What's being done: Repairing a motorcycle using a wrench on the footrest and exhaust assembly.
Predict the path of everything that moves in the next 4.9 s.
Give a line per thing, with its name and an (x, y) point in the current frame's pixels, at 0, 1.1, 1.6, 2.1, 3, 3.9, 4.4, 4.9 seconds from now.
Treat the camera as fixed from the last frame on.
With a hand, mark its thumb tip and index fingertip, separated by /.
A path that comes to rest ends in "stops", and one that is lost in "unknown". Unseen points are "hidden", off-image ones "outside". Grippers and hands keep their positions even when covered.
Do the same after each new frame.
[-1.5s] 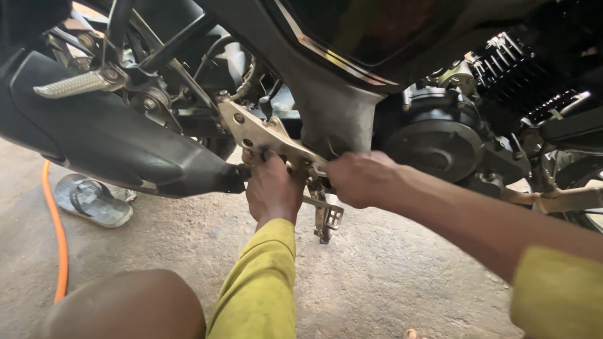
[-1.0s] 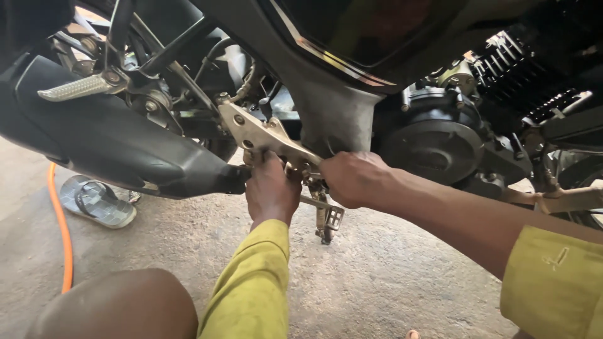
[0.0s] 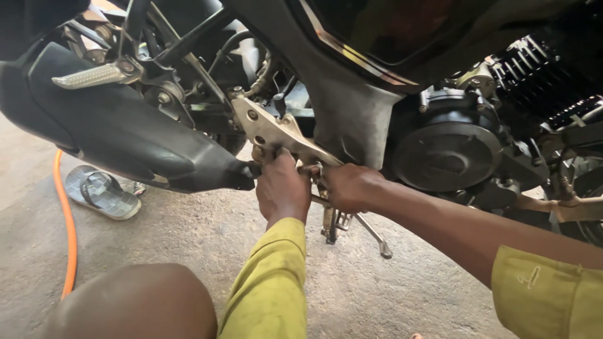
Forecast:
silver offset ring wrench: (353, 212) (358, 209) (352, 215) (349, 202) (344, 208) (340, 208) (342, 209) (367, 193)
left hand: (310, 166)/(290, 162) (303, 167)/(288, 165) (297, 171)/(289, 168) (296, 170)/(294, 173) (305, 175)/(289, 169) (314, 170)/(286, 167) stops
right hand: (337, 198)/(334, 190) (390, 100)/(385, 100) (287, 220)/(298, 201) outside/(426, 331) outside/(417, 337) (340, 220)/(352, 203) (340, 221)/(340, 213) (365, 196)/(371, 200)

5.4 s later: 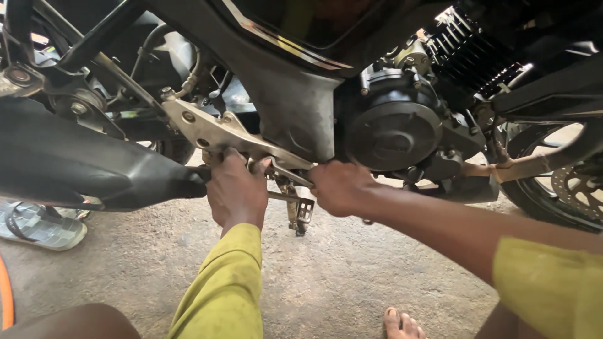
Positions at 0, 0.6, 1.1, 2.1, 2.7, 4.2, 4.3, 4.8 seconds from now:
silver offset ring wrench: (320, 190) (327, 171) (326, 175) (325, 173) (326, 167) (332, 176) (331, 180) (325, 177)
left hand: (267, 161)/(242, 164) (267, 159)/(245, 163) (270, 160)/(247, 164) (267, 201)/(246, 156) (285, 189)/(253, 162) (273, 166)/(248, 169) (272, 165)/(247, 169) (275, 162)/(244, 164)
right hand: (313, 191)/(319, 186) (329, 177)/(327, 177) (327, 180)/(320, 179) (322, 196)/(319, 190) (326, 174)/(323, 173) (339, 181)/(325, 173) (327, 184)/(322, 180) (324, 181)/(321, 180)

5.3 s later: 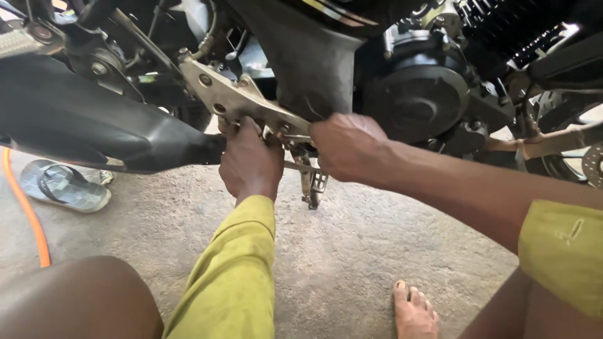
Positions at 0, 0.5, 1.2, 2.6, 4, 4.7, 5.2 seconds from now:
silver offset ring wrench: (335, 143) (336, 155) (335, 163) (332, 166) (326, 178) (336, 139) (339, 149)
right hand: (329, 147)/(330, 147) (330, 160)/(329, 158) (326, 158)/(329, 157) (326, 158)/(322, 153) (315, 169)/(312, 164) (322, 136)/(318, 139) (317, 146)/(318, 150)

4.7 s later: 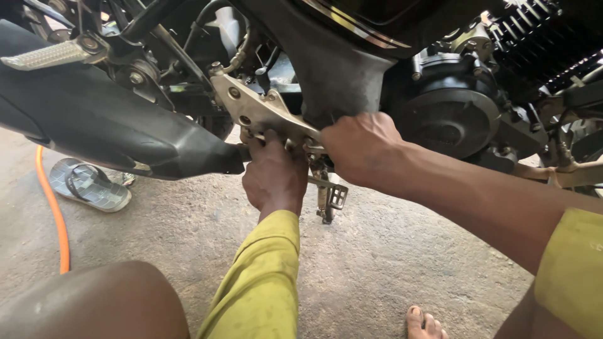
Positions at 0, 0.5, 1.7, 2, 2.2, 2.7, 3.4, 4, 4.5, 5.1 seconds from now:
silver offset ring wrench: (358, 153) (359, 164) (361, 179) (357, 185) (345, 192) (359, 161) (359, 158) (353, 182) (359, 165) (360, 161)
right hand: (345, 150)/(340, 153) (338, 159)/(338, 163) (332, 170)/(335, 166) (333, 174)/(336, 171) (327, 180)/(322, 172) (334, 162)/(336, 161) (336, 162)/(336, 162) (330, 172)/(326, 165) (334, 165)/(340, 164) (335, 163)/(337, 160)

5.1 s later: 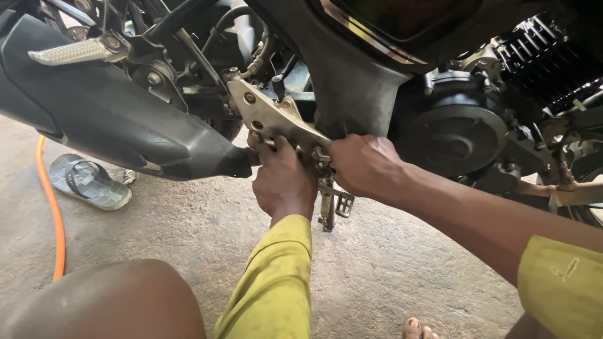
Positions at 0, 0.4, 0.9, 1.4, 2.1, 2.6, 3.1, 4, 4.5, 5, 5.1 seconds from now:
silver offset ring wrench: (367, 168) (364, 178) (356, 187) (371, 169) (374, 166) (381, 150) (361, 183) (367, 174) (387, 164) (382, 163) (383, 158)
right hand: (344, 169)/(345, 165) (339, 171)/(341, 162) (344, 191)/(337, 169) (347, 172)/(347, 173) (352, 164)/(351, 168) (348, 160)/(347, 163) (344, 175)/(334, 161) (336, 173)/(336, 165) (342, 162)/(339, 168) (336, 161)/(338, 166) (335, 161)/(330, 166)

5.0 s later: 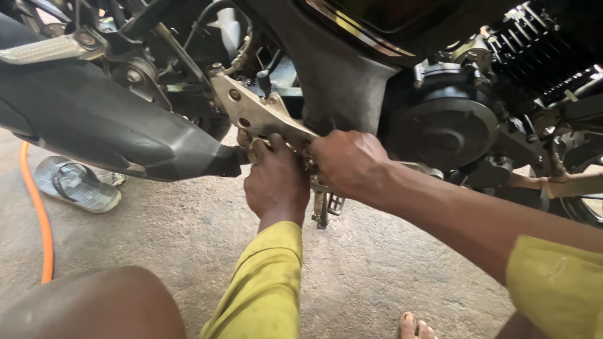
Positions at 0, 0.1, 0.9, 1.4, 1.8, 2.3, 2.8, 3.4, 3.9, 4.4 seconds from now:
silver offset ring wrench: (375, 163) (376, 157) (368, 163) (343, 194) (359, 170) (369, 148) (354, 172) (357, 164) (356, 169) (371, 160)
left hand: (296, 154)/(275, 142) (298, 153)/(276, 142) (289, 151)/(268, 141) (280, 156)/(267, 140) (291, 153)/(269, 138) (296, 149)/(271, 139) stops
right hand: (326, 161)/(329, 166) (326, 161)/(321, 166) (323, 170)/(321, 169) (320, 174)/(317, 166) (326, 166)/(327, 163) (320, 160)/(324, 165) (315, 166)/(314, 165) (319, 165)/(320, 167) stops

